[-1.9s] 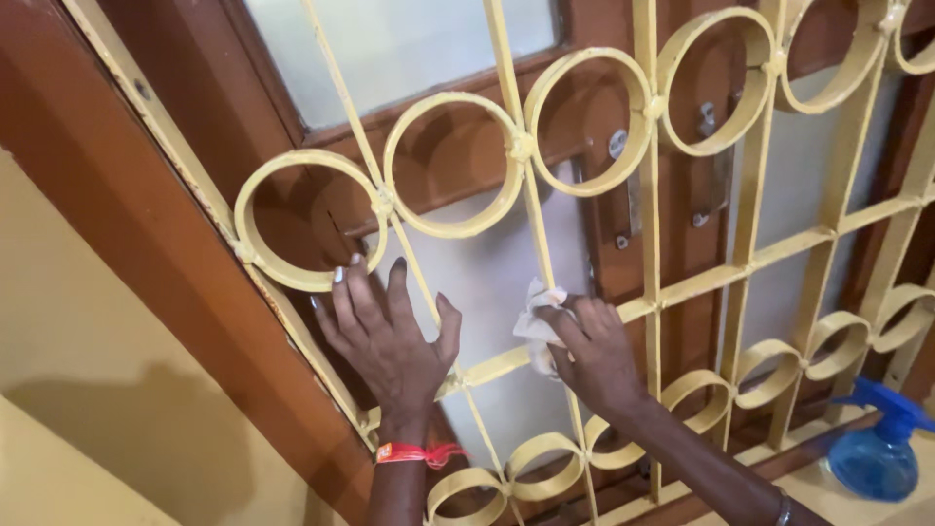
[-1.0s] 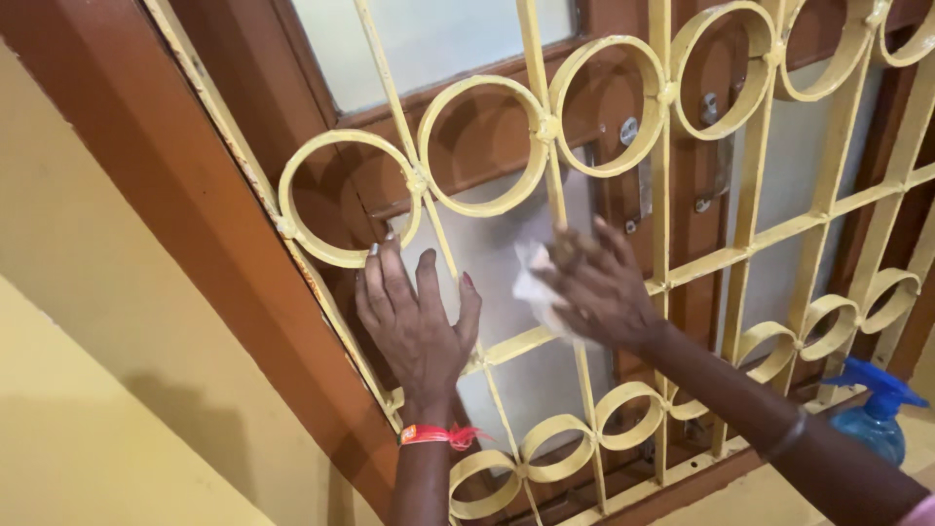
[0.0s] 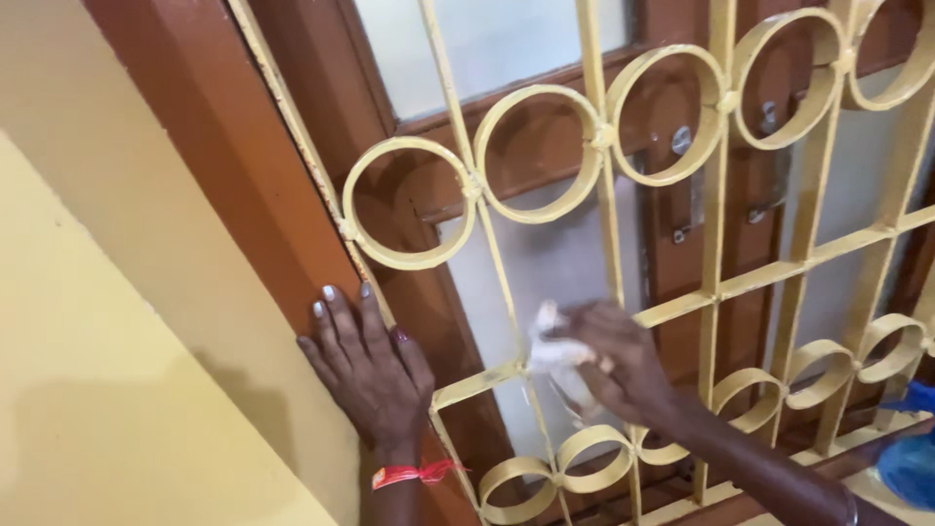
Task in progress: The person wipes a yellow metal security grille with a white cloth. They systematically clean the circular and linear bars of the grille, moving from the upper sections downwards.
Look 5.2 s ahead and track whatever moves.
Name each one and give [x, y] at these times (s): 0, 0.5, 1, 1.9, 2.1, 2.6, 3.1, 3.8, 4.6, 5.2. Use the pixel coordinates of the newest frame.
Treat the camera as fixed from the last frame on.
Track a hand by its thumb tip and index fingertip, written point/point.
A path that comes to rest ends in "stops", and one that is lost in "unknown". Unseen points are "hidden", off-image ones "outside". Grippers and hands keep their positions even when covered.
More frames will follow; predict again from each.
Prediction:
white cloth: [560, 355] [488, 291] [518, 381] [429, 364] [442, 375] [567, 383] [558, 391] [462, 426] [516, 384] [544, 464]
left hand: [396, 329]/[361, 286] [393, 332]/[373, 285] [396, 340]/[363, 295] [399, 352]/[358, 301] [409, 358]/[364, 304] [468, 417]/[421, 374] [475, 430]/[426, 386] [450, 444]/[413, 401] [469, 443]/[446, 387] [484, 507]/[479, 459]
right hand: [579, 351]/[547, 331] [518, 314]/[495, 256] [532, 415]/[501, 368] [444, 397]/[418, 364] [468, 414]/[449, 393] [590, 393]/[551, 380] [577, 434]/[526, 391] [489, 424]/[463, 373] [548, 398]/[513, 369] [569, 472]/[535, 447]

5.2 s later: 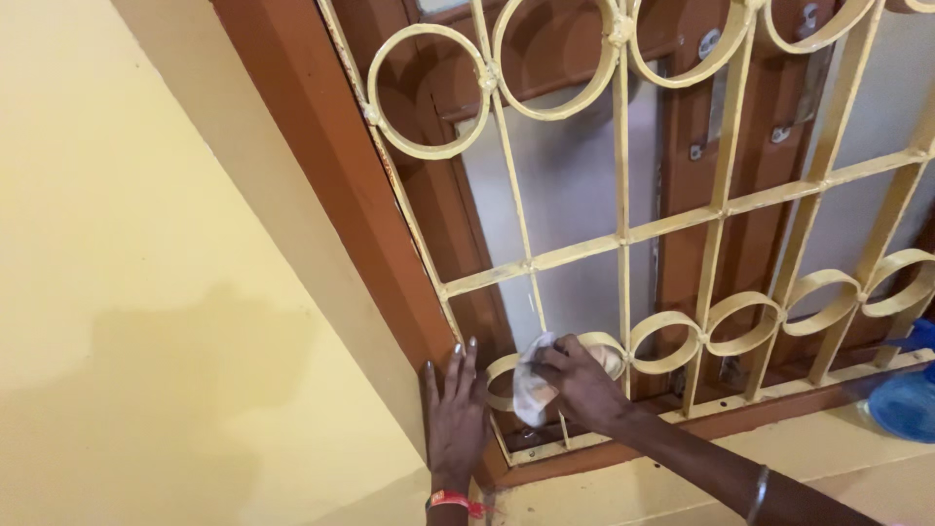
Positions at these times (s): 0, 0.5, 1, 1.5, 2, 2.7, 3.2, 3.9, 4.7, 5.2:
white cloth: [538, 380] [496, 381] [544, 405] [572, 353] [581, 345] [647, 325] [638, 333] [634, 336] [655, 337] [629, 335]
left hand: [480, 411]/[479, 371] [474, 406]/[471, 379] [502, 383]/[496, 357] [559, 383]/[534, 347] [557, 375]/[530, 356] [603, 379]/[588, 347] [620, 376]/[602, 341] [619, 378]/[602, 347] [638, 369]/[618, 327] [612, 362]/[603, 339]
right hand: [560, 390]/[531, 364] [512, 400]/[482, 370] [568, 393]/[543, 365] [589, 375]/[555, 354] [615, 380]/[578, 336] [678, 359]/[644, 325] [666, 350]/[628, 320] [648, 347]/[618, 328] [686, 379]/[652, 334] [623, 367]/[602, 345]

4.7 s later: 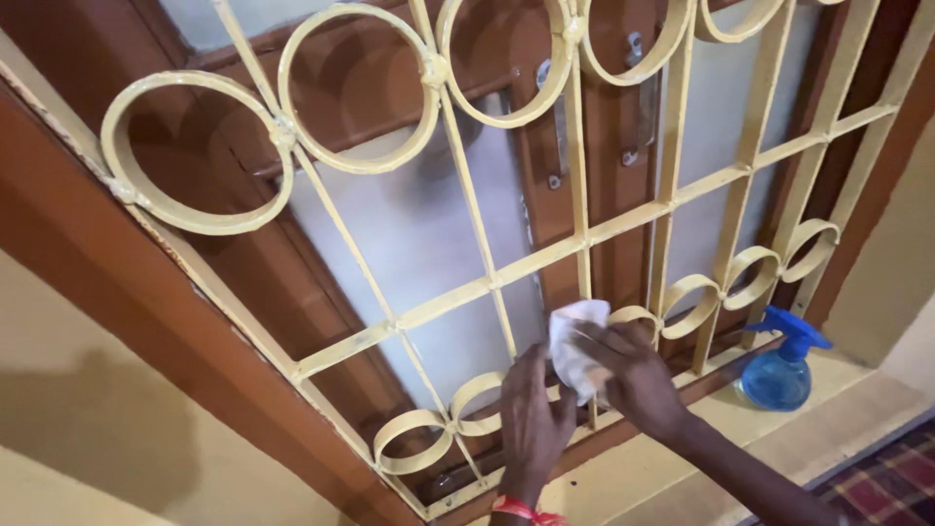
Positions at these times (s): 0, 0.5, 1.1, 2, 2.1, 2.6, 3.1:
white cloth: [580, 346] [554, 348] [622, 322] [624, 327] [626, 326] [632, 337] [692, 294]
left hand: [567, 387]/[540, 346] [540, 385]/[527, 361] [604, 370]/[569, 319] [593, 357]/[570, 335] [594, 352]/[572, 335] [586, 351]/[568, 332] [685, 331]/[652, 297]
right hand: [616, 384]/[576, 345] [554, 383]/[528, 363] [621, 356]/[596, 323] [612, 365]/[594, 335] [617, 359]/[594, 329] [660, 363]/[635, 321] [709, 320]/[675, 290]

